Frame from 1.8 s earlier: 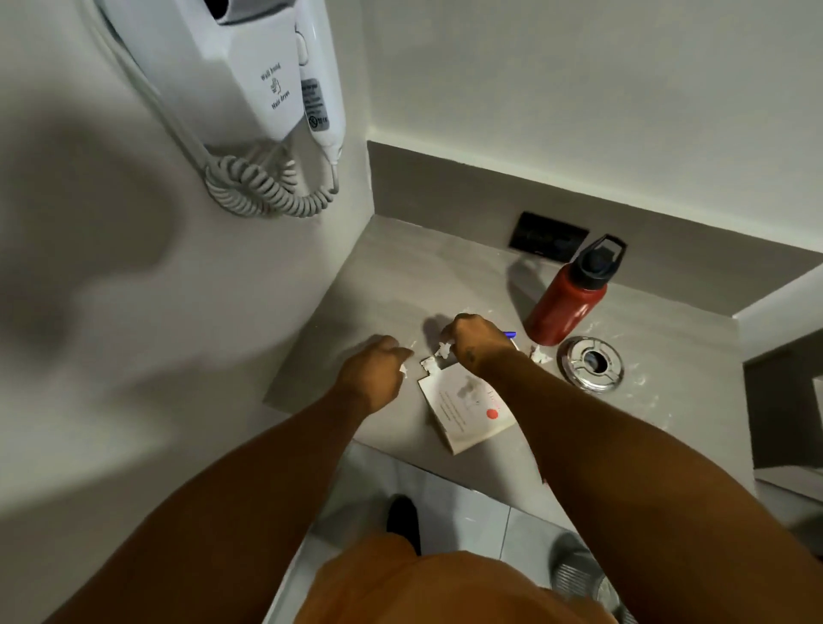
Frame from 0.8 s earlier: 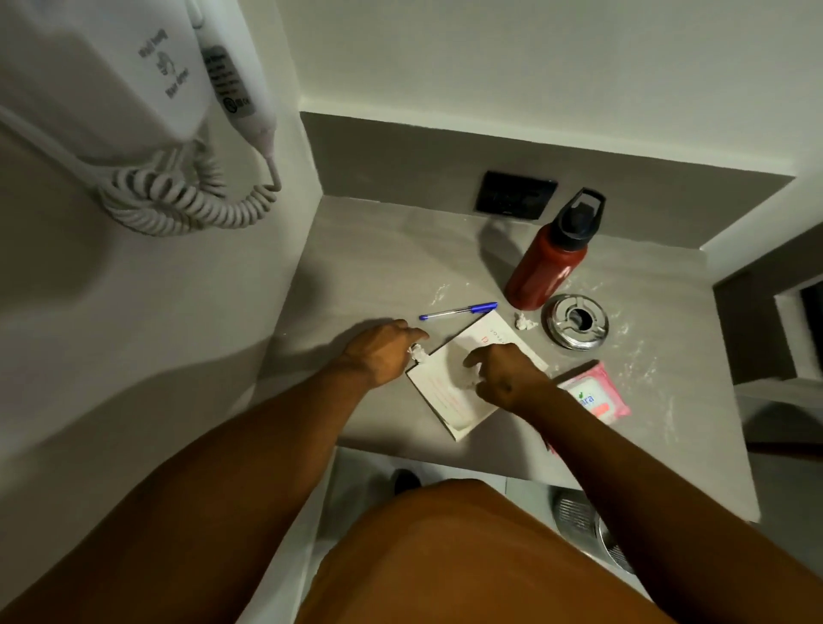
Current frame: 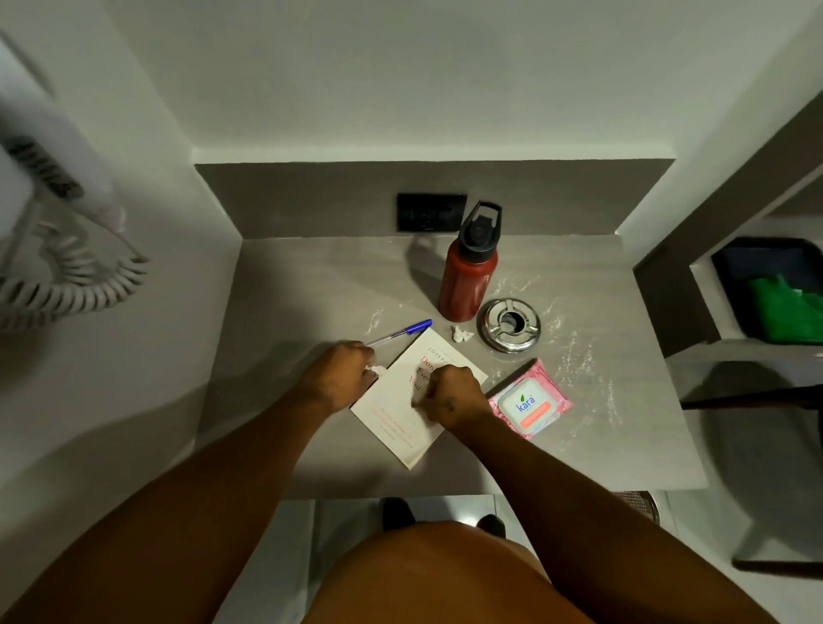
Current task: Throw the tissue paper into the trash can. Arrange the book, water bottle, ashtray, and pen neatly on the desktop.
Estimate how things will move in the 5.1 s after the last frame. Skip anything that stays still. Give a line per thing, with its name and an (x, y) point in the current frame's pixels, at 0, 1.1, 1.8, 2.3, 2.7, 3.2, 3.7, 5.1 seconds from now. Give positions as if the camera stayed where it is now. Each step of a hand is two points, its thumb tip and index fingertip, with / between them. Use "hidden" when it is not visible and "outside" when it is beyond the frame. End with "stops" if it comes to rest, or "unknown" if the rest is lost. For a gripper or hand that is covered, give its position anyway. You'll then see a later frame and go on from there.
crumpled white tissue piece: (423, 380) (509, 360) (681, 440) (732, 538) (658, 523) hidden hidden hidden
crumpled white tissue piece: (462, 335) hidden (655, 423) (695, 529) (637, 517) hidden hidden hidden
left hand: (372, 367)/(367, 365) (449, 345)/(453, 335) (662, 429)/(661, 418) (701, 537)/(697, 522) (643, 521)/(638, 511) (647, 535)/(640, 510) (774, 493)/(763, 458) (387, 436)/(374, 432)
right hand: (419, 407)/(427, 396) (509, 365)/(506, 358) (676, 441)/(675, 440) (734, 547)/(727, 538) (656, 525)/(656, 522) (669, 529)/(664, 522) (796, 485)/(788, 457) (448, 404)/(448, 378)

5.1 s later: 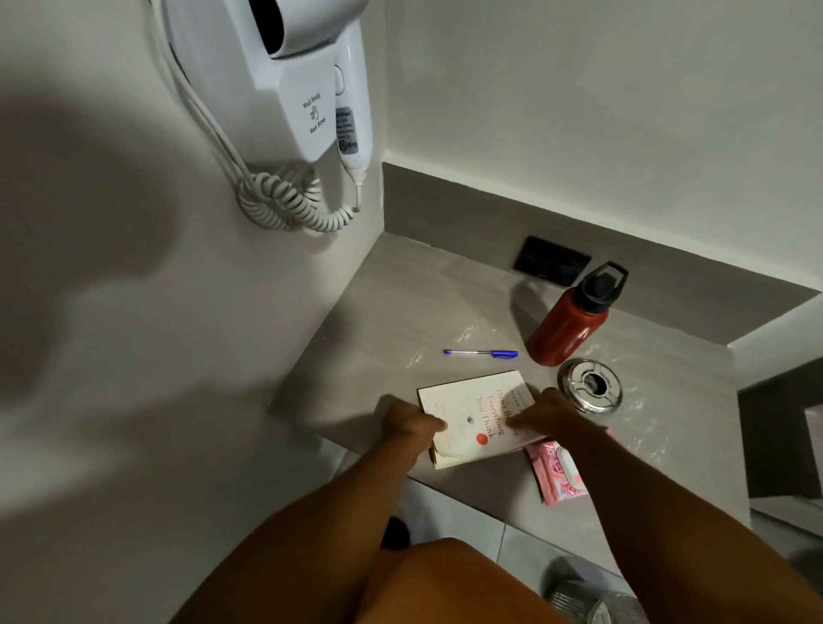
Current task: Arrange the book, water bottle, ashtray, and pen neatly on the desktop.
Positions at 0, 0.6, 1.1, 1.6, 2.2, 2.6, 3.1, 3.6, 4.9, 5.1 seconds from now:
white paperback book: (480, 417) (410, 354) (353, 341) (347, 340) (355, 334) stops
red water bottle: (574, 318) (574, 318) (574, 318) (574, 318) (574, 318) (568, 319) (499, 252) (400, 210) stops
round steel ashtray: (590, 386) (590, 386) (590, 386) (590, 386) (590, 386) (590, 386) (590, 386) hidden (597, 386) (584, 364)
left hand: (446, 431)/(433, 425) (362, 374)/(361, 382) (353, 378)/(328, 380) (342, 377)/(314, 371) (513, 349)/(504, 320) (575, 348)/(561, 308) (517, 267)/(489, 237) (417, 220)/(391, 203) (583, 386)/(570, 371) (565, 365)/(558, 353)
right hand: (510, 428)/(516, 407) (445, 340)/(450, 335) (384, 318)/(394, 305) (384, 306)/(394, 301) (549, 378)/(558, 383) (589, 360)/(594, 326) (511, 272)/(514, 245) (421, 214)/(414, 206) (613, 400)/(618, 405) (606, 373)/(605, 374)

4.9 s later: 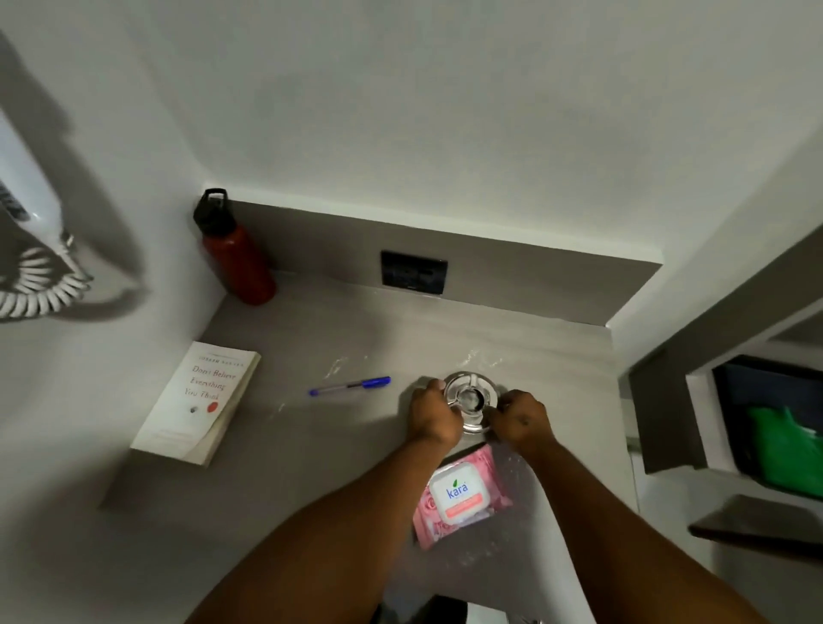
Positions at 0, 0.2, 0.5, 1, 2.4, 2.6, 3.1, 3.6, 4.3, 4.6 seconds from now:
round steel ashtray: (471, 400) (451, 379) (358, 328) (293, 293) (303, 301) stops
blue ballpoint pen: (350, 386) (350, 386) (350, 386) (350, 386) (272, 363) (207, 360) (189, 371) (181, 371) (178, 381) (178, 381)
left hand: (453, 404)/(443, 389) (430, 386)/(425, 373) (342, 335)/(335, 329) (271, 305)/(264, 296) (242, 390)/(245, 376) (187, 393)/(183, 378) unknown
right hand: (485, 413)/(489, 419) (474, 387)/(476, 387) (382, 331)/(385, 330) (319, 305)/(323, 300) (304, 348)/(303, 344) (241, 335)/(234, 336) (206, 347)/(207, 342) (200, 351)/(208, 347) (358, 361)/(357, 355) (468, 441)/(473, 437)

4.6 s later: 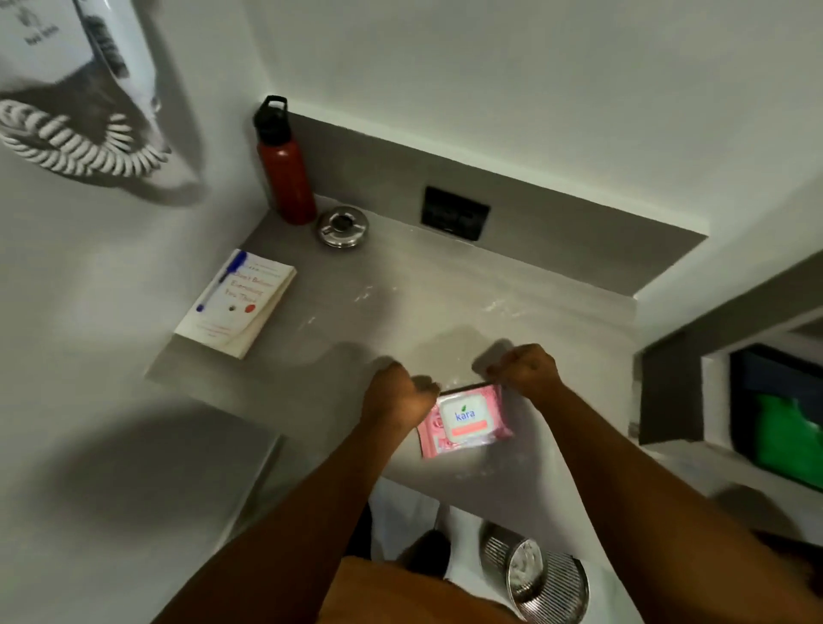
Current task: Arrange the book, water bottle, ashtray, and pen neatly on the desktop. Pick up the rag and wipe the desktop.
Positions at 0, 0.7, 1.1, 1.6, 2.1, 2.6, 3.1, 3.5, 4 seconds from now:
pink wet wipes pack: (463, 419) (428, 370) (352, 308) (251, 281) (248, 286) stops
green rag: (788, 439) (788, 439) (788, 439) (788, 439) (788, 439) (788, 439) (788, 439) (795, 438) (794, 421)
left hand: (438, 383)/(414, 393) (395, 380)/(398, 371) (322, 318)/(325, 309) (237, 313)/(237, 322) (232, 320)/(227, 328) (369, 291)/(365, 291) (693, 389)/(694, 366) (785, 441)/(763, 418) (811, 423)/(793, 416)
right hand: (482, 374)/(487, 371) (444, 346)/(451, 362) (393, 295)/(389, 309) (287, 250)/(280, 252) (283, 253)/(291, 253) (417, 285)/(417, 281) (724, 399)/(734, 382) outside (799, 438)/(807, 448)

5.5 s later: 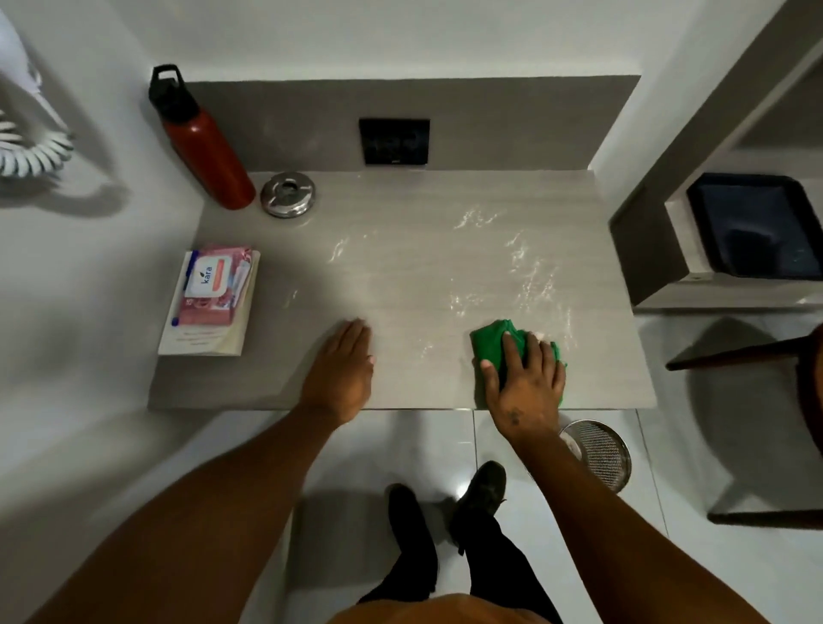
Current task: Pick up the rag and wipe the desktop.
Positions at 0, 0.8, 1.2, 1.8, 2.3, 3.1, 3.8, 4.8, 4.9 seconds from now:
green rag: (509, 350) (442, 339) (428, 355) (514, 315) (533, 277) (560, 253) (535, 194) (510, 325) (548, 312)
left hand: (367, 358)/(362, 331) (368, 358)/(365, 325) (367, 358)/(365, 326) (411, 350)/(397, 315) stops
right hand: (488, 361)/(508, 338) (418, 351)/(421, 329) (407, 369)/(409, 348) (492, 321)/(502, 304) (510, 277)/(521, 268) (539, 261)/(551, 251) (512, 193)/(524, 186) (488, 351)/(485, 330) (528, 336)/(528, 314)

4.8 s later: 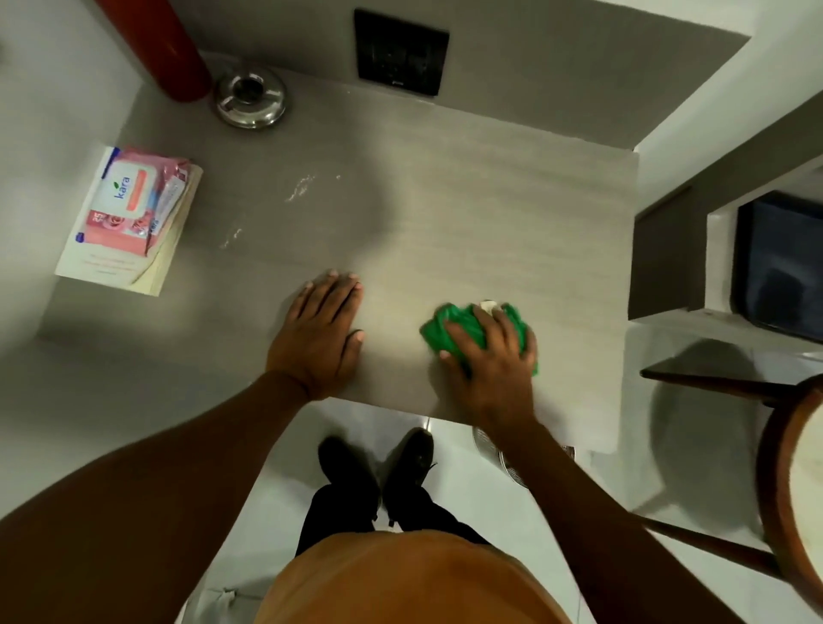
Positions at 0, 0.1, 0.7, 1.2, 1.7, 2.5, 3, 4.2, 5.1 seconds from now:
green rag: (478, 335) (527, 328) (485, 366) (446, 344) (444, 345) (289, 323) (272, 291) (288, 229) (398, 195)
left hand: (357, 333)/(353, 286) (356, 334)/(353, 288) (356, 331)/(353, 287) (355, 329)/(352, 290) (482, 378)/(473, 337) (323, 333)/(296, 306) (306, 297)/(272, 273) (329, 236)/(300, 214) (425, 221)/(418, 192)
right hand: (448, 353)/(453, 325) (498, 344)/(507, 318) (459, 388)/(463, 359) (406, 348)/(422, 321) (511, 338)/(515, 309) (495, 324)/(514, 295) (496, 324)/(510, 292) (417, 285)/(420, 245) (427, 251)/(446, 221)

